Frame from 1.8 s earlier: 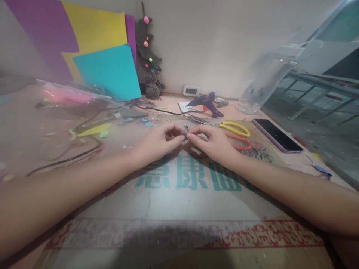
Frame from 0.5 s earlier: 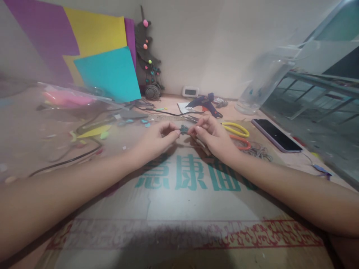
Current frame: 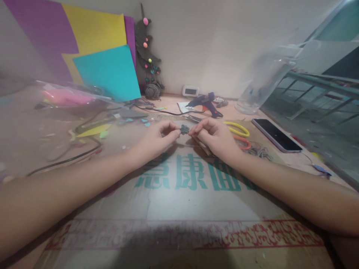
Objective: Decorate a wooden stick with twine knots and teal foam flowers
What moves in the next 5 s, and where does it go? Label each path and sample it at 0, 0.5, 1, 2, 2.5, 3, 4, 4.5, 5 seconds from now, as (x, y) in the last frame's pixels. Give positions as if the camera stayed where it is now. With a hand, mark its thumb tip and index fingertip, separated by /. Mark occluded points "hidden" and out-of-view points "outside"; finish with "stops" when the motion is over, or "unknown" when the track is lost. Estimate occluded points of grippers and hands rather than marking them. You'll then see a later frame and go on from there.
teal foam flower: (185, 130) (185, 130) (185, 131) (185, 131) (186, 134) (185, 137) (186, 133) (186, 137) (185, 137)
right hand: (195, 131)/(197, 131) (194, 131)/(197, 128) (194, 129)/(197, 127) (194, 126)/(191, 129) (189, 134)/(190, 140) (187, 137)/(186, 142) (188, 133)/(189, 137) (187, 136)/(187, 140) (188, 135)/(187, 140)

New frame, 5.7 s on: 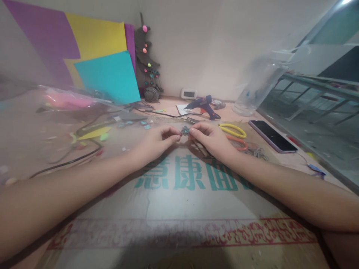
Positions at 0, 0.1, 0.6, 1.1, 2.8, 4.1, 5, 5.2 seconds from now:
left hand: (180, 137)/(180, 139) (182, 137)/(179, 140) (178, 129)/(178, 138) (179, 130)/(177, 137) unknown

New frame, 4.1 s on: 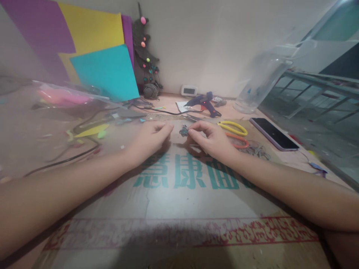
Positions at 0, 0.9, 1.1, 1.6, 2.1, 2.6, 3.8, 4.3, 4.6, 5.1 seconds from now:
blue hot glue gun: (203, 101) (203, 101) (203, 101) (203, 101) (203, 101) (203, 101) (203, 101) (203, 101) (208, 97) (215, 92)
left hand: (173, 125)/(167, 141) (179, 129)/(176, 135) (179, 130)/(176, 135) (179, 130)/(176, 136) (183, 132)/(178, 141) (183, 133)/(181, 137) (179, 129)/(174, 136) stops
right hand: (188, 131)/(189, 136) (190, 128)/(193, 128) (193, 131)/(192, 131) (189, 126)/(195, 129) (189, 135)/(185, 131) (188, 130)/(191, 135) (187, 147)/(184, 140) (209, 113)/(214, 118) unknown

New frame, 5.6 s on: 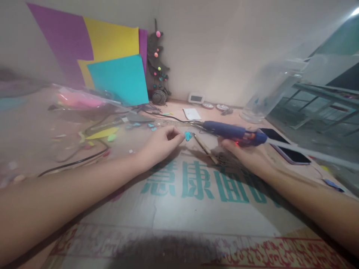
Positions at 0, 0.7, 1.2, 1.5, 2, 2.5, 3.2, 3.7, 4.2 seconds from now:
blue hot glue gun: (233, 133) (222, 143) stops
right hand: (218, 137)/(221, 139) (209, 146)/(218, 149) stops

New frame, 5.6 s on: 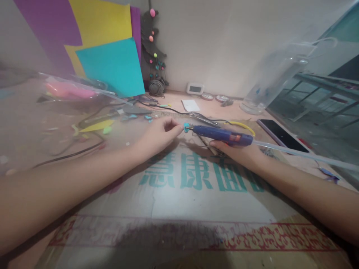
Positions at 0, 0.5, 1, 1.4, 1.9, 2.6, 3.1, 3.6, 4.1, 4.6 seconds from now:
blue hot glue gun: (222, 135) (222, 135) (223, 135) (223, 135) (223, 134) (225, 132) (217, 91) (209, 99) stops
short piece of gray twine: (192, 146) (192, 146) (192, 146) (192, 146) (192, 146) (192, 146) (192, 146) (192, 146) (190, 148) (196, 138)
right hand: (208, 140)/(217, 142) (209, 139)/(220, 143) (208, 139)/(220, 142) (208, 139)/(220, 142) (209, 138)/(219, 141) (212, 136)/(215, 138) (209, 100)/(213, 100) (212, 108)/(219, 106) (186, 150)/(188, 150) (198, 136)/(198, 132)

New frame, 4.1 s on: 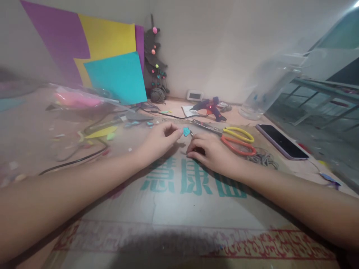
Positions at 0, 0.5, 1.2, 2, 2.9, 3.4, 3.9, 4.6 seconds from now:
teal foam flower: (186, 131) (188, 133) (190, 133) (193, 133) (189, 134) (191, 138) (193, 143) (189, 133)
short piece of gray twine: (190, 154) (195, 144) (194, 138) (194, 136) (191, 136) (192, 139) (193, 142) (190, 134)
left hand: (185, 131)/(179, 136) (186, 132)/(180, 139) (188, 132)/(182, 138) (193, 135)/(189, 141) (188, 137)/(184, 143) (189, 141)/(186, 147) (190, 145)/(187, 152) (189, 135)/(183, 141)
right hand: (186, 156)/(188, 155) (197, 141)/(198, 138) (193, 135)/(197, 138) (192, 135)/(196, 140) (193, 143)/(193, 140) (199, 137)/(194, 138) (199, 139)/(190, 137) (213, 143)/(215, 148)

